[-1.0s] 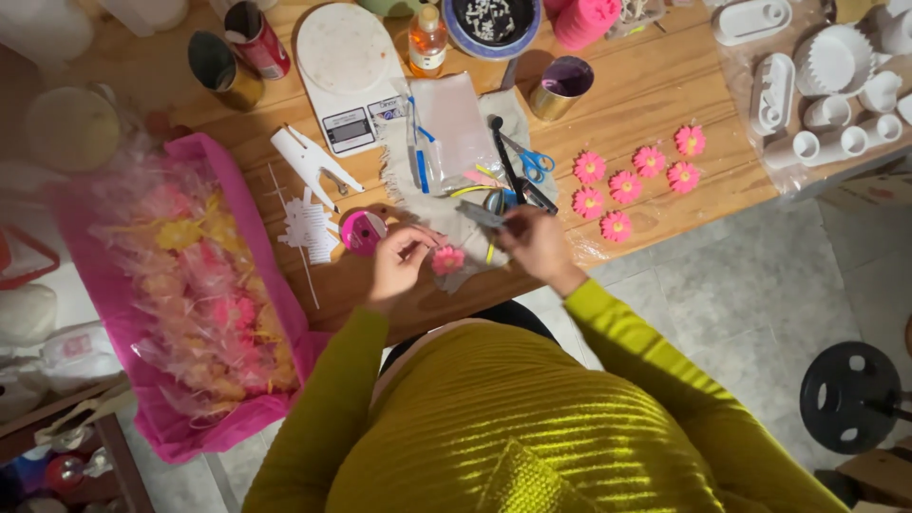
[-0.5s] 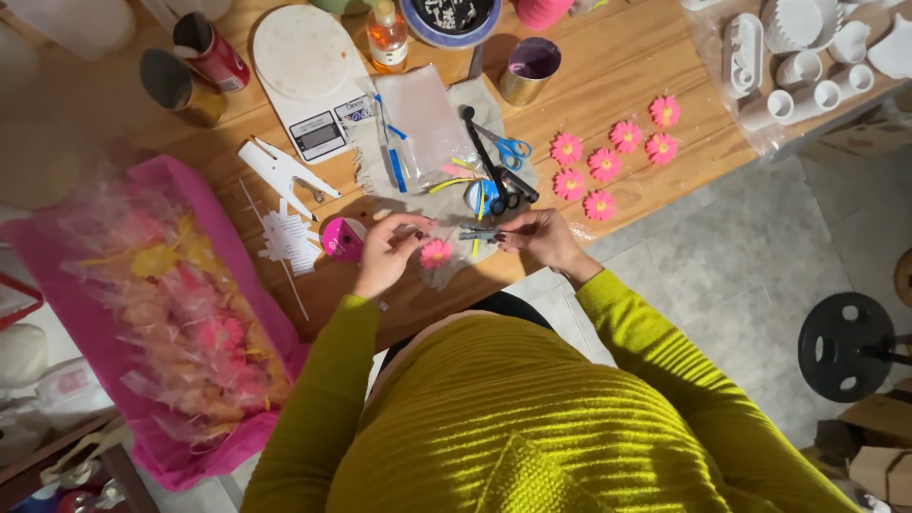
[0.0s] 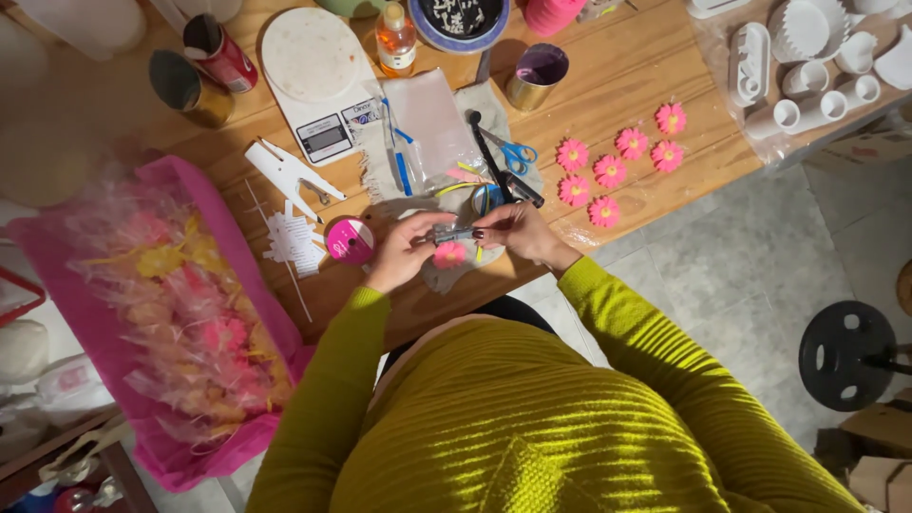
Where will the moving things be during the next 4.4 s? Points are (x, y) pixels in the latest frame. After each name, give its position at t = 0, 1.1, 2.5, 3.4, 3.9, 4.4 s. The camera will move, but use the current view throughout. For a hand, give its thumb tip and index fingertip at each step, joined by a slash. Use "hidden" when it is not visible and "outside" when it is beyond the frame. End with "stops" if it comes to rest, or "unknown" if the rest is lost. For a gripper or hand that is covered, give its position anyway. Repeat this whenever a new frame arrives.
pink flower in clear bag: (449, 254) (445, 259) (458, 259) (476, 261) (482, 254) (479, 247)
yellow ribbon piece: (480, 249) (472, 208) (462, 221) (480, 220) (490, 220) (492, 223)
left hand: (437, 248)/(451, 219) (414, 214)/(438, 202) (444, 247)/(450, 242) (469, 242)/(470, 236) (473, 236)/(477, 216) (472, 232)/(473, 209)
right hand: (481, 237)/(476, 228) (478, 240)/(479, 233) (477, 250)/(486, 233) (495, 235)/(506, 227) (490, 230)/(496, 213) (489, 225)/(491, 210)

